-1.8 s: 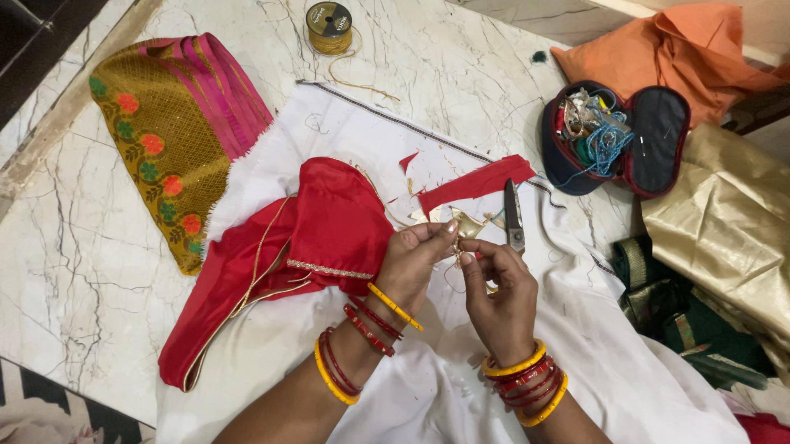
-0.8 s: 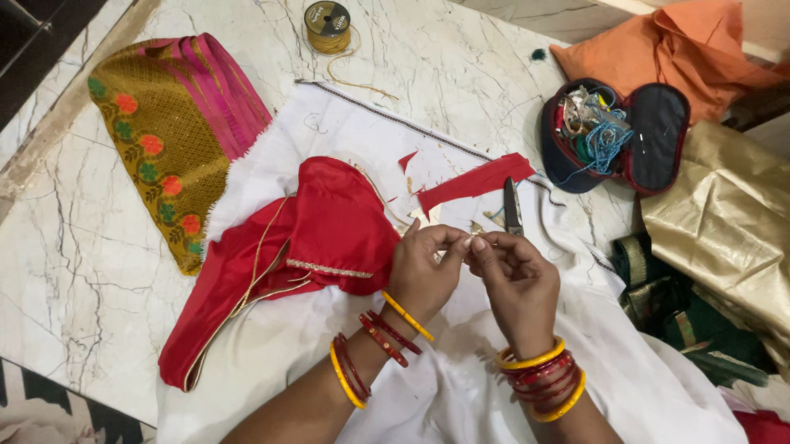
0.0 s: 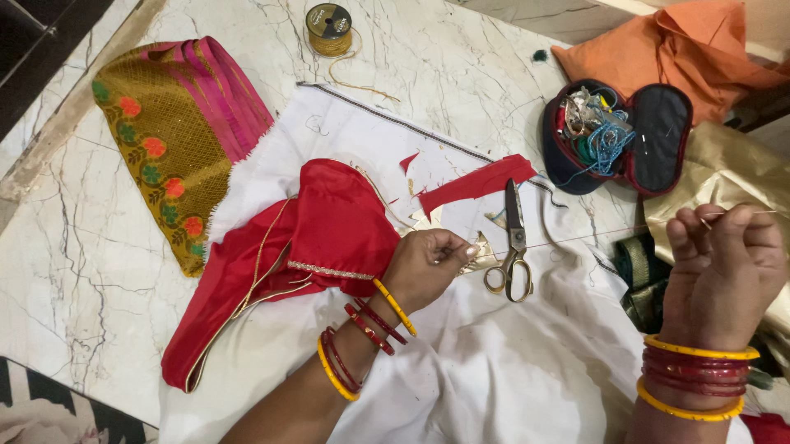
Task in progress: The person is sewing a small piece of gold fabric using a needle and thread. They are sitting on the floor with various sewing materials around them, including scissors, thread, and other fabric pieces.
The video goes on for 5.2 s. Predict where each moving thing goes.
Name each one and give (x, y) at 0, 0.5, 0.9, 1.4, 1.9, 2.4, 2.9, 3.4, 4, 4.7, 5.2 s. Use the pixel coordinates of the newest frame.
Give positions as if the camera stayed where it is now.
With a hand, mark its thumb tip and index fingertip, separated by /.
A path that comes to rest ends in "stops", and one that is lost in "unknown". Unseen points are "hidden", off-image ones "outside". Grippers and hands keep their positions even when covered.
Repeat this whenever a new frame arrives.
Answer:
small gold fabric piece: (480, 254) (469, 236) (471, 229) (472, 228) (474, 230) (480, 231) (485, 236) (483, 245) (477, 245) (476, 260) (479, 251)
sewing needle with thread: (741, 212) (568, 237) (463, 253) (461, 253) (463, 254) (470, 254) hidden hidden (741, 210) hidden hidden
left hand: (472, 250)/(471, 256) (460, 231)/(462, 232) (460, 229)/(465, 232) (458, 230)/(465, 230) (460, 231)/(467, 235) (468, 233)/(472, 235) (475, 241)/(476, 245) (472, 248)/(478, 245) (463, 244)/(468, 244) (473, 254)/(472, 260) (472, 235)/(474, 245)
right hand: (734, 212)/(726, 224) (491, 261)/(485, 253) (472, 264)/(466, 248) (469, 262)/(465, 246) (471, 261)/(466, 247) (476, 260)/(473, 249) (486, 251)/(485, 248) (506, 241)/(503, 236) (749, 223)/(735, 231) (601, 227)/(615, 210) (493, 250)/(486, 253)

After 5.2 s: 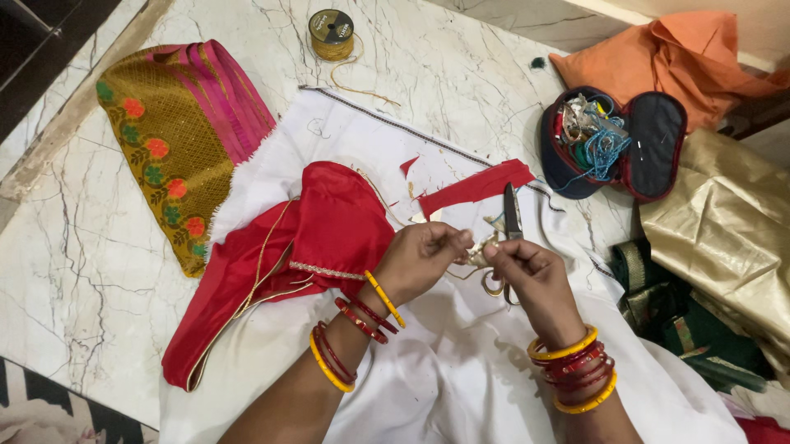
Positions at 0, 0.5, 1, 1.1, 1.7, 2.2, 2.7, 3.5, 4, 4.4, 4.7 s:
small gold fabric piece: (479, 253) (489, 248) (480, 238) (479, 237) (464, 235) (466, 239) (467, 239) (468, 244) (468, 244) (466, 240) (463, 240)
left hand: (472, 236)/(474, 247) (470, 248)/(470, 248) (461, 237)/(453, 222) (470, 246)/(447, 220) (460, 236)/(433, 208) (464, 238)/(437, 207) (462, 238)/(438, 212) (464, 243)/(444, 221) (467, 248)/(447, 225) stops
right hand: (492, 252)/(486, 255) (506, 241)/(495, 241) (500, 243)/(487, 242) (499, 246)/(486, 243) (500, 259)/(515, 223) (488, 261)/(483, 247) (491, 264)/(483, 249) (487, 263)/(482, 254) (487, 260)/(487, 255) (476, 261)/(481, 246) (487, 268)/(474, 255)

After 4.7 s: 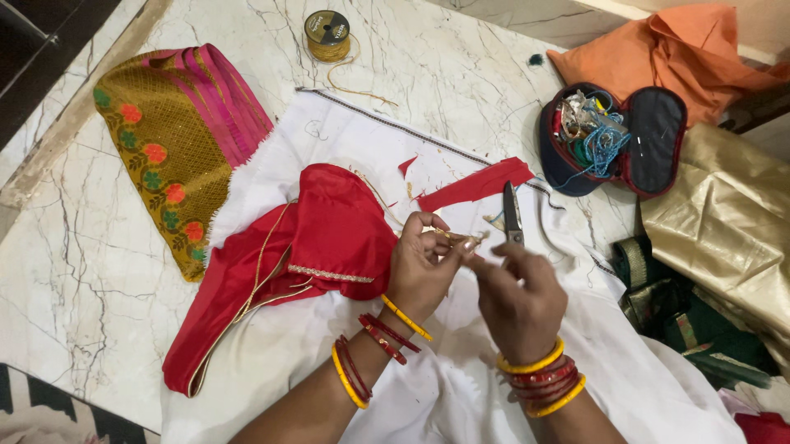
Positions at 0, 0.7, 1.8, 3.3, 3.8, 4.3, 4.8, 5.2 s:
small gold fabric piece: (462, 238) (453, 223) (463, 232) (472, 238) stops
sewing needle with thread: hidden (472, 261) (465, 259) (469, 262) (470, 263) (469, 263) (474, 260) (488, 266)
left hand: (469, 242)/(448, 227) (446, 224)/(433, 218) (457, 230)/(444, 223) (464, 232)/(446, 226) (465, 232)/(445, 224) (463, 234)/(441, 229) stops
right hand: (485, 266)/(471, 253) (475, 269)/(477, 249) (471, 264)/(490, 251) (476, 262)/(500, 245) (480, 268)/(512, 273) (481, 259)/(511, 262) (482, 267)/(514, 277) (499, 264)/(535, 276)

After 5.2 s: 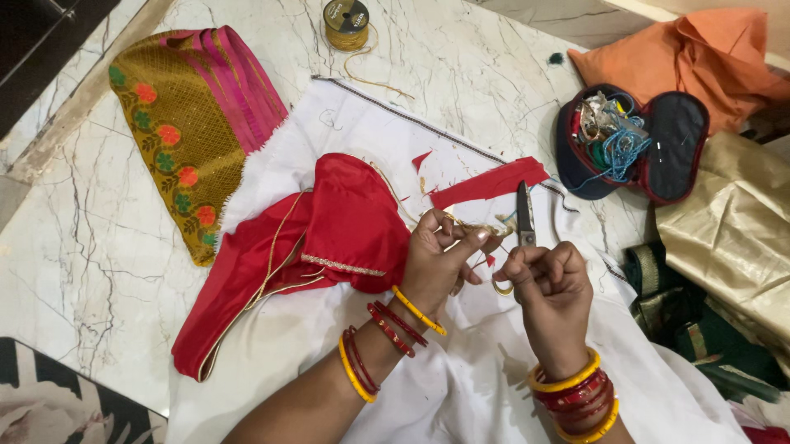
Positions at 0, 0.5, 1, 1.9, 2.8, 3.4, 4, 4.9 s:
sewing needle with thread: (502, 266) (493, 278) (494, 269) (502, 276) (531, 254) (521, 254) stops
left hand: (482, 230)/(458, 229) (477, 229)/(452, 228) (478, 229)/(451, 231) (479, 224)/(451, 228) (483, 236)/(496, 236) (507, 273)/(507, 245) (505, 279)/(507, 249) (504, 280)/(500, 252)
right hand: (514, 265)/(550, 278) (507, 278)/(541, 292) (506, 263)/(538, 276) (516, 276)/(552, 298) (548, 258)/(574, 261) (537, 258)/(532, 244) (533, 257)/(531, 251) (543, 254)/(549, 252)

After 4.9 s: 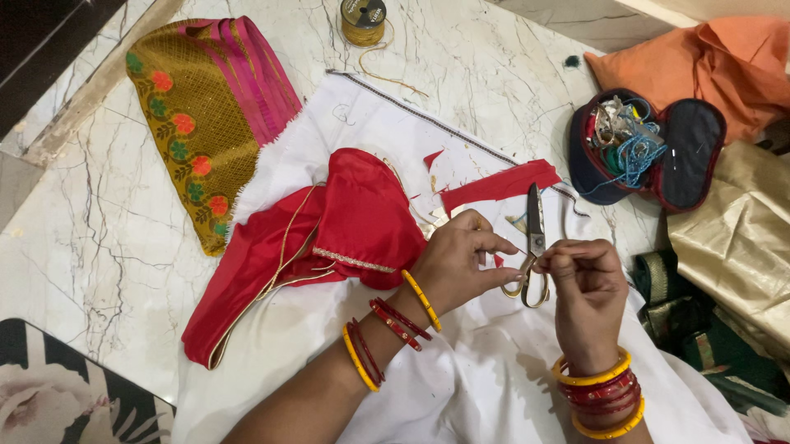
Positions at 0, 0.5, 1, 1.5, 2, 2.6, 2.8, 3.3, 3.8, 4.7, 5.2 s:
small gold fabric piece: hidden hidden (503, 235) (493, 231) (490, 230) (487, 238) (481, 237) (480, 238) (485, 259) (499, 318) (475, 245)
sewing needle with thread: (536, 257) (562, 258) (600, 258) (641, 262) (682, 265) hidden hidden hidden hidden hidden hidden
left hand: (516, 280)/(513, 252) (520, 280)/(510, 262) (495, 239)/(509, 222) (487, 227)/(480, 210) (482, 222)/(469, 205) (479, 227)/(460, 209) (477, 223)/(461, 205) (482, 228)/(470, 208) (482, 259)/(491, 253) (497, 334)/(517, 318) (485, 257)/(491, 230)
right hand: (557, 255)/(563, 254) (588, 249)/(596, 250) (629, 247)/(636, 250) (679, 251)/(689, 255) (719, 255)/(724, 263) (731, 252)/(735, 258) (707, 246)/(712, 258) (611, 242)/(616, 247) (635, 237)/(638, 239) (659, 226)/(671, 234) (640, 244)/(641, 238)

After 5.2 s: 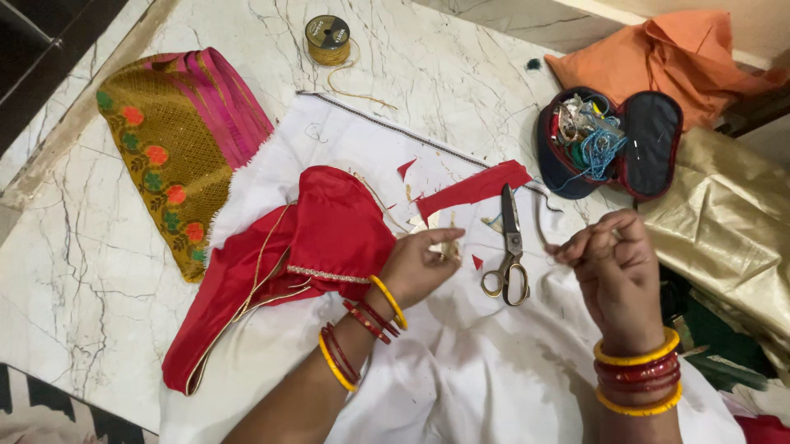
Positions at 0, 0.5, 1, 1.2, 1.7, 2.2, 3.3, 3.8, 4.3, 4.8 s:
small gold fabric piece: (449, 249) (424, 210) (416, 231) (415, 228) (427, 208) (407, 189) (425, 196) stops
brass-handled scissors: (512, 247) (512, 247) (512, 247) (510, 241) (509, 244) (461, 304) (460, 294) stops
left hand: (459, 260)/(463, 234) (429, 229)/(435, 223) (421, 242)/(422, 233) (424, 238)/(425, 229) (429, 206)/(435, 195) (411, 193)/(403, 169) (423, 200)/(423, 201) (426, 199)/(424, 200) (427, 200)/(425, 200) (422, 195)/(429, 197)
right hand: (600, 235)/(600, 229) (605, 227)/(600, 223) (523, 241)/(548, 233) (492, 275)/(513, 269) (512, 247)/(515, 256) (485, 349)/(485, 370) (471, 341)/(472, 353) (476, 339)/(474, 355) (463, 344)/(472, 356) (471, 335)/(475, 352)

